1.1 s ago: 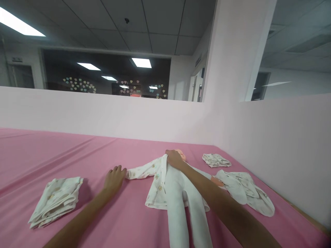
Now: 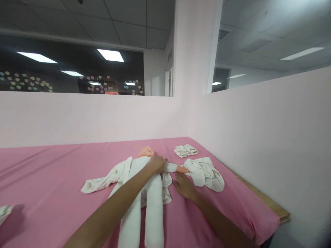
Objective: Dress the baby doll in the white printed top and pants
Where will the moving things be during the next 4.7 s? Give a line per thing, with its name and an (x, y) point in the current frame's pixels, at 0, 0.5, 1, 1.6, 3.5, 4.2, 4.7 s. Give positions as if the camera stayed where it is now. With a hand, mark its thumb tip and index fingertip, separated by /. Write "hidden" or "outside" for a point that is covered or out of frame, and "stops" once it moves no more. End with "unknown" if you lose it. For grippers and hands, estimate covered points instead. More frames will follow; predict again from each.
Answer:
baby doll: (144, 178) (138, 179) (135, 180) (140, 177) (140, 179) (139, 180) (137, 178)
white printed baby top: (123, 175) (159, 187) (160, 188) (161, 189) (165, 179) (165, 181) (161, 180)
left hand: (163, 170)/(166, 163) (157, 164)/(160, 160) (154, 163)/(159, 157) (165, 173)/(169, 163) (174, 166)/(172, 163) (173, 169)/(170, 166) (163, 170)/(163, 170)
right hand: (176, 181)/(174, 175) (164, 173)/(164, 170) unknown

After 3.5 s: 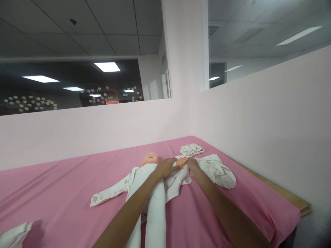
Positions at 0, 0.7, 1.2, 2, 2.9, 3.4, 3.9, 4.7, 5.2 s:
baby doll: (148, 183) (148, 184) (145, 183) (146, 191) stops
white printed baby top: (174, 180) (174, 182) (169, 182) (145, 185) (146, 185) (145, 185) (142, 189) (142, 189) (141, 192)
left hand: (181, 166)/(179, 163) (180, 170)/(177, 168) (171, 172)/(170, 172) (129, 186)/(128, 196) (118, 180)/(117, 187) (142, 200)/(143, 194) (137, 170)/(134, 174) (137, 167)/(139, 165) (139, 168)/(143, 167)
right hand: (183, 159)/(183, 159) (188, 159)/(186, 162) (172, 166)/(170, 165) (155, 188)/(156, 173) (165, 188)/(169, 197) (165, 174)/(166, 171) (161, 172)/(163, 171) (149, 165)/(146, 166) (147, 163)/(147, 164)

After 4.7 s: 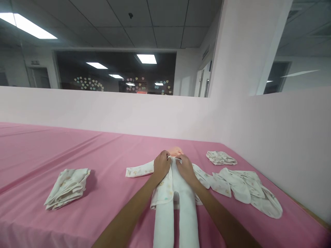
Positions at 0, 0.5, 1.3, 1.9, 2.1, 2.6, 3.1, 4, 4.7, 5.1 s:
left hand: (167, 158)/(169, 156) (169, 159)/(171, 159) (171, 161)/(172, 163) (171, 160)/(170, 163) (171, 160)/(171, 164) (171, 161)/(168, 165) (171, 161)/(168, 164) (169, 169)/(169, 170) (171, 164)/(172, 166) (172, 165)/(172, 167)
right hand: (179, 160)/(175, 160) (179, 157)/(178, 158) (175, 157)/(175, 158) (174, 160)/(171, 161) (174, 159)/(171, 159) (174, 161)/(174, 171) (176, 162)/(173, 165) (186, 172)/(188, 175) (178, 162)/(176, 165) (179, 162)/(177, 164)

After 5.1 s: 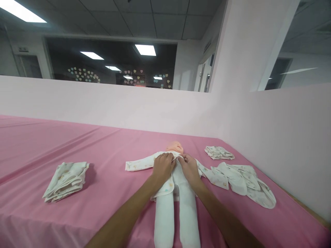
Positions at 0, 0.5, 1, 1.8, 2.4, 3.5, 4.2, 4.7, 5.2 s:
left hand: (173, 159)/(172, 161) (171, 161)/(172, 163) (173, 161)/(171, 165) (173, 158)/(171, 162) (168, 173)/(168, 174) (174, 167)/(174, 172) (175, 170)/(175, 177) (175, 172)/(173, 178) (175, 168)/(172, 174)
right hand: (179, 156)/(178, 158) (179, 158)/(175, 159) (177, 162)/(172, 160) (178, 164)/(174, 159) (188, 176)/(187, 180) (190, 169)/(187, 169) (182, 172)/(178, 168) (181, 179)/(173, 169) (180, 179)/(177, 168)

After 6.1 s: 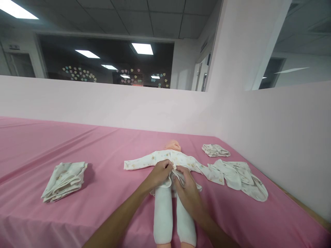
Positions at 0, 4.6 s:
white printed baby top: (174, 163) (168, 168)
right hand: (177, 176)/(175, 168) (191, 167)/(191, 168)

